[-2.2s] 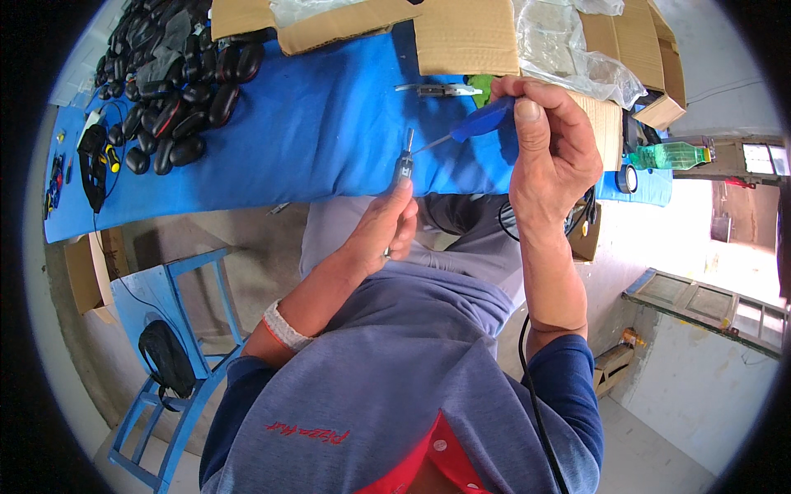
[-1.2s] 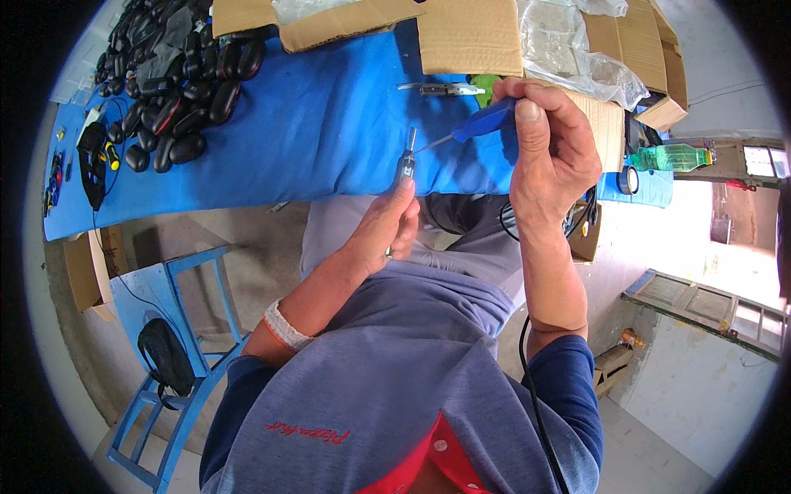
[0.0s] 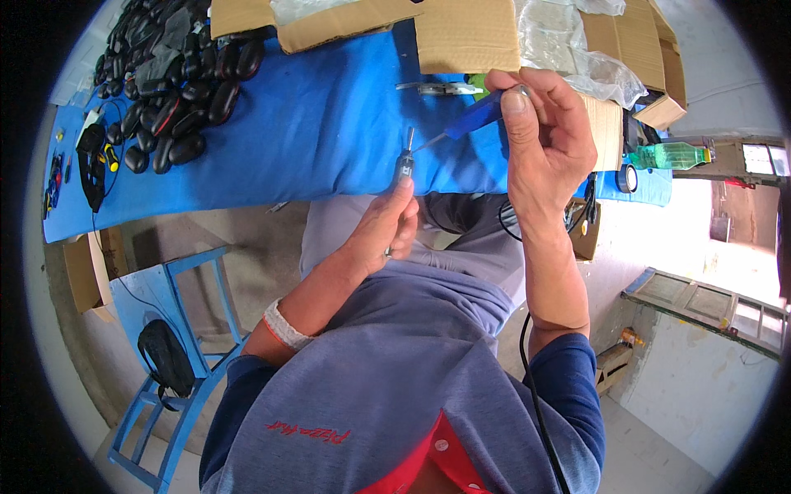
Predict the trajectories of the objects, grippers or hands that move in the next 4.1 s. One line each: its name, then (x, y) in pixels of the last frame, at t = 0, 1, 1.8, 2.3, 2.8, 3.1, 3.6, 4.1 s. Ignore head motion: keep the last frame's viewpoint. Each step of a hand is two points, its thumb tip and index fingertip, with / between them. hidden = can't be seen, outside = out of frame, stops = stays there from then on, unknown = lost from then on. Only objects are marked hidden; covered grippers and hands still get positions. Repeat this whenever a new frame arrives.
right hand: (508, 96)/(514, 74) (495, 104)/(515, 76) (510, 116)/(530, 91) stops

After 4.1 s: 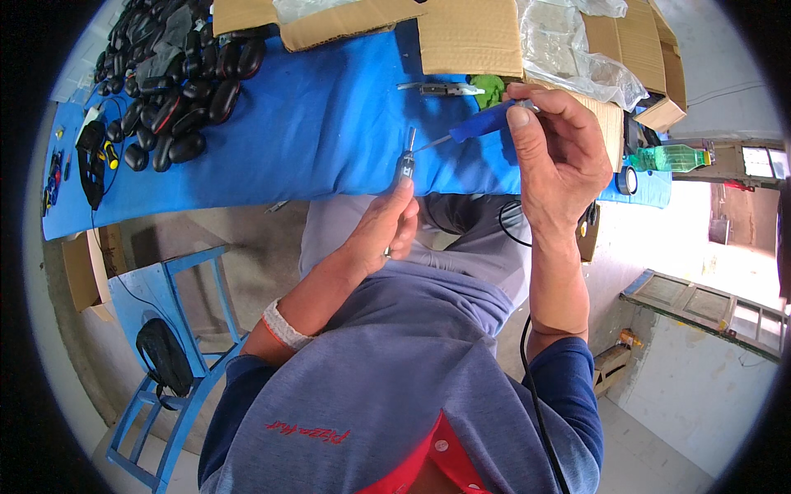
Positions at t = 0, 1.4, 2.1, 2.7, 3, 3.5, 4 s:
blue-handled screwdriver: (472, 127) (461, 114) (483, 112) (477, 129) stops
right hand: (510, 117)/(528, 93) (486, 96)/(503, 70) (534, 90)/(543, 77) (521, 114)/(534, 99) stops

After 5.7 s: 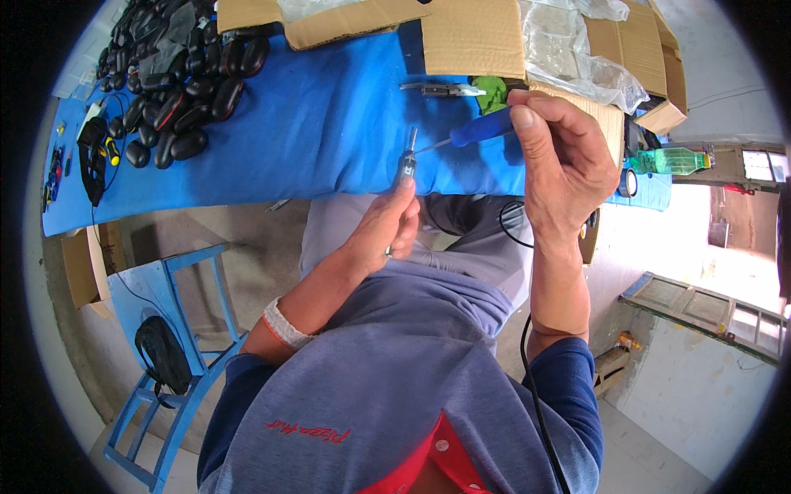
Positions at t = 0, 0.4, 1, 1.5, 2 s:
blue-handled screwdriver: (470, 132) (460, 123) (466, 117) (471, 116) (479, 110)
right hand: (515, 113)/(527, 101) (496, 97)/(509, 82) (488, 94)/(504, 79) (481, 93)/(505, 74) (503, 90)/(509, 61)

